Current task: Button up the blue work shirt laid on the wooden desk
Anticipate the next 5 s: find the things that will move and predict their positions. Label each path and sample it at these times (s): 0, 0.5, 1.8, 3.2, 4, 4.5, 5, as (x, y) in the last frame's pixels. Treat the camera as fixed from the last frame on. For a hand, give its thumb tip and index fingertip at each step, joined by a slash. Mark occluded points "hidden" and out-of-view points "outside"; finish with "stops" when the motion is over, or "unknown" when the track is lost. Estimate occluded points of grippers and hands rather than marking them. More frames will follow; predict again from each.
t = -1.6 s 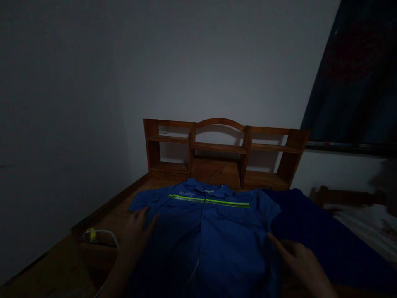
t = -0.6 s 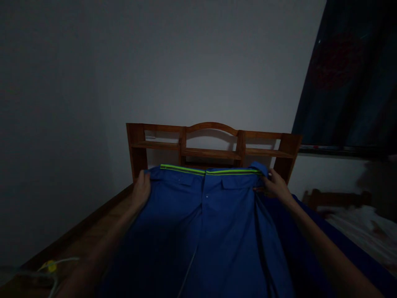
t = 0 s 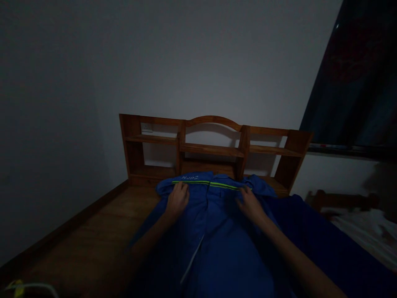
blue work shirt with neon stripe: (206, 225) (206, 223) (209, 235) (209, 231) stops
left hand: (188, 192)/(189, 191) (201, 208)/(204, 209) (207, 236)/(215, 219) (209, 220)/(208, 214) (208, 223)/(210, 221) (204, 221)/(209, 217) (209, 223)/(210, 217)
right hand: (238, 198)/(237, 188) (220, 219)/(213, 218) (251, 207)/(253, 206) (221, 222)/(217, 220) (217, 221)/(212, 218) (215, 218)/(213, 218) (214, 218)/(214, 218)

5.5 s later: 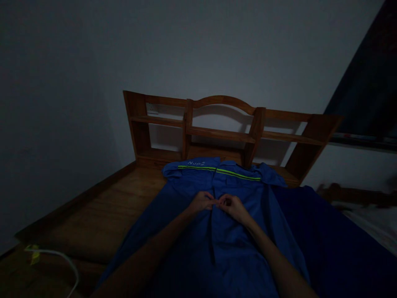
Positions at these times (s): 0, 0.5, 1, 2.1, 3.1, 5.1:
blue work shirt with neon stripe: (213, 215) (212, 216) (212, 216) (213, 216) (214, 216) (212, 240)

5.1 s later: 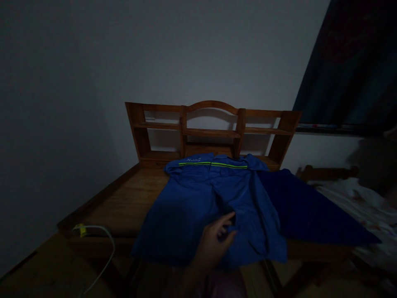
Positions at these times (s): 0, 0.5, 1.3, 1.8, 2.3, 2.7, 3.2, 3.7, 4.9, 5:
left hand: (236, 232)/(233, 214) (243, 221)/(246, 215) (220, 247)/(206, 224) (211, 211)/(214, 205) (217, 211)/(219, 210) (215, 208)/(216, 210) (213, 209)/(217, 209) (215, 213)/(216, 209) stops

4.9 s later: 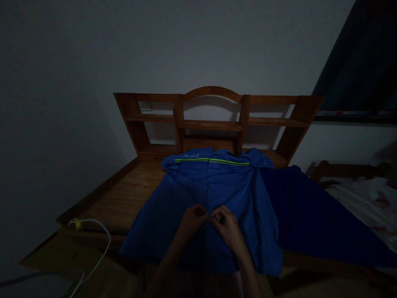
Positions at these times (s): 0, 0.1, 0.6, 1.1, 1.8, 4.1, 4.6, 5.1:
left hand: (208, 214)/(206, 214) (207, 215)/(206, 212) (206, 216)/(206, 209) (210, 217)/(206, 206) (210, 218)/(210, 208) (204, 282)/(204, 265) (201, 269)/(203, 272) (198, 274)/(202, 268)
right hand: (212, 218)/(213, 217) (212, 219)/(212, 217) (212, 216)/(212, 215) (213, 215)/(212, 215) (212, 213)/(211, 214) (211, 262)/(205, 255) (210, 261)/(206, 262) (209, 258)/(209, 262)

